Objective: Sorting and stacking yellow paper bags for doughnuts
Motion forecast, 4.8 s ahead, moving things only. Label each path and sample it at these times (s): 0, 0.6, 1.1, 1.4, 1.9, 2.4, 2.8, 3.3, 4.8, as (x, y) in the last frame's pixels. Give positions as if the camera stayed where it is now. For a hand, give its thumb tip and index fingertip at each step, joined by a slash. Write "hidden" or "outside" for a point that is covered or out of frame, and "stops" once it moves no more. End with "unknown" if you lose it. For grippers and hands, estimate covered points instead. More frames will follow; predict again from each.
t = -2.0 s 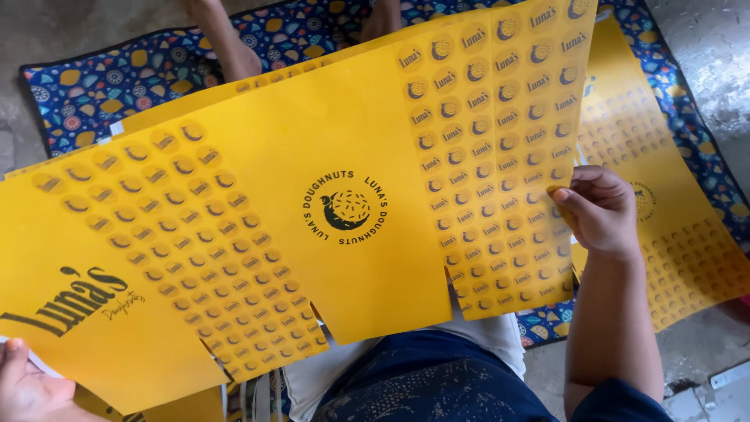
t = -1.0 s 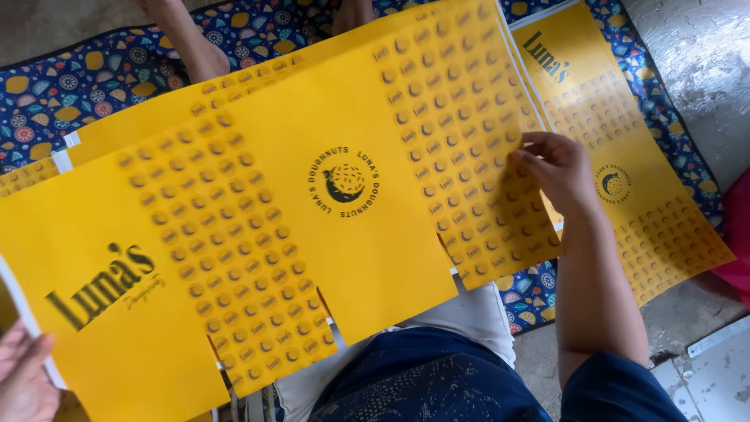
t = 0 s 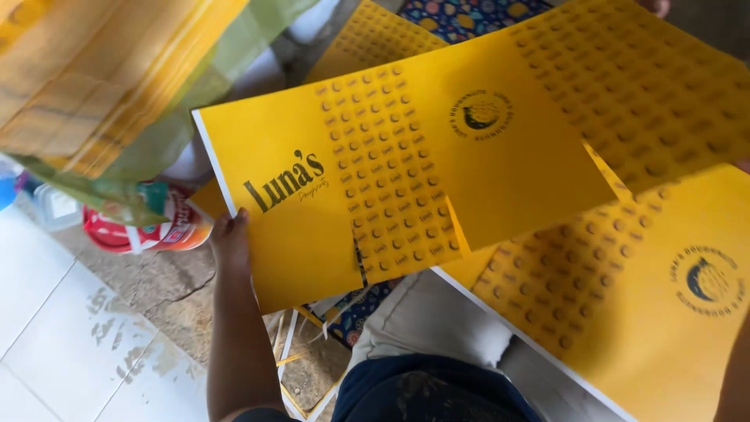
yellow flat doughnut bag sheet: (431, 158) (213, 201) (249, 194) (247, 184) (251, 178) stops
stack of yellow white-edged bag sheets: (639, 275) (639, 275) (504, 138) (525, 137) (538, 155) (550, 161) (556, 153) (568, 150) (558, 149)
left hand: (247, 213)/(243, 225) (195, 344)/(206, 352) (222, 316)/(227, 320) (221, 298)/(190, 307) (337, 176)/(319, 164) (339, 175)/(311, 157) (337, 174)/(320, 159) (332, 172)/(329, 153) (302, 167)/(293, 149)

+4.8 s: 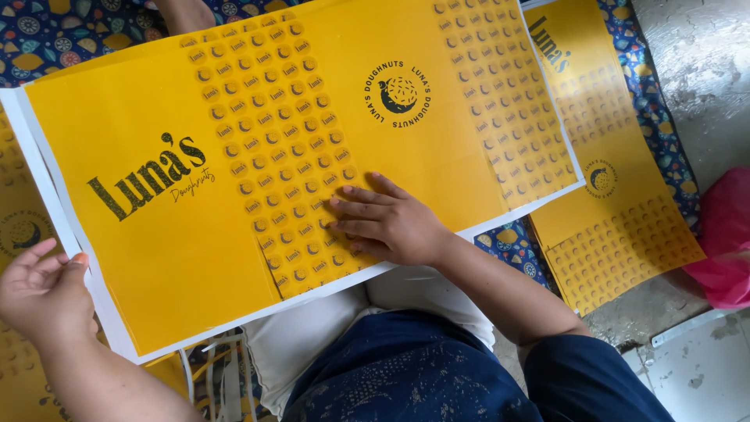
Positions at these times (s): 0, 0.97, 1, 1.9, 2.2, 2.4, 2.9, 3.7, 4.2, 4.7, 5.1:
stack of yellow white-edged bag sheets: (334, 138) (348, 140) (348, 140) (350, 129) stops
white paper edge strip: (84, 264) (135, 306) (135, 306) (168, 325) (156, 294) (147, 295) (151, 275) (155, 239) (127, 263) (135, 285) (150, 317)
left hand: (81, 255)/(52, 241) (145, 304)/(125, 295) (144, 303)/(123, 296) (172, 325)/(155, 302) (150, 274)/(147, 266) (132, 276)/(128, 265) (122, 199)/(124, 200) (110, 112)/(86, 110) outside/(8, 92) (133, 275)/(109, 250) (173, 333)/(126, 303)
right hand: (351, 245)/(330, 224) (267, 289)/(239, 248) (266, 289)/(239, 248) (207, 314)/(172, 278) (183, 312)/(148, 269) (183, 312)/(150, 269) (165, 256)/(136, 207) (146, 212)/(126, 163) (127, 218)/(115, 159) (183, 215)/(158, 182) (200, 296)/(167, 250)

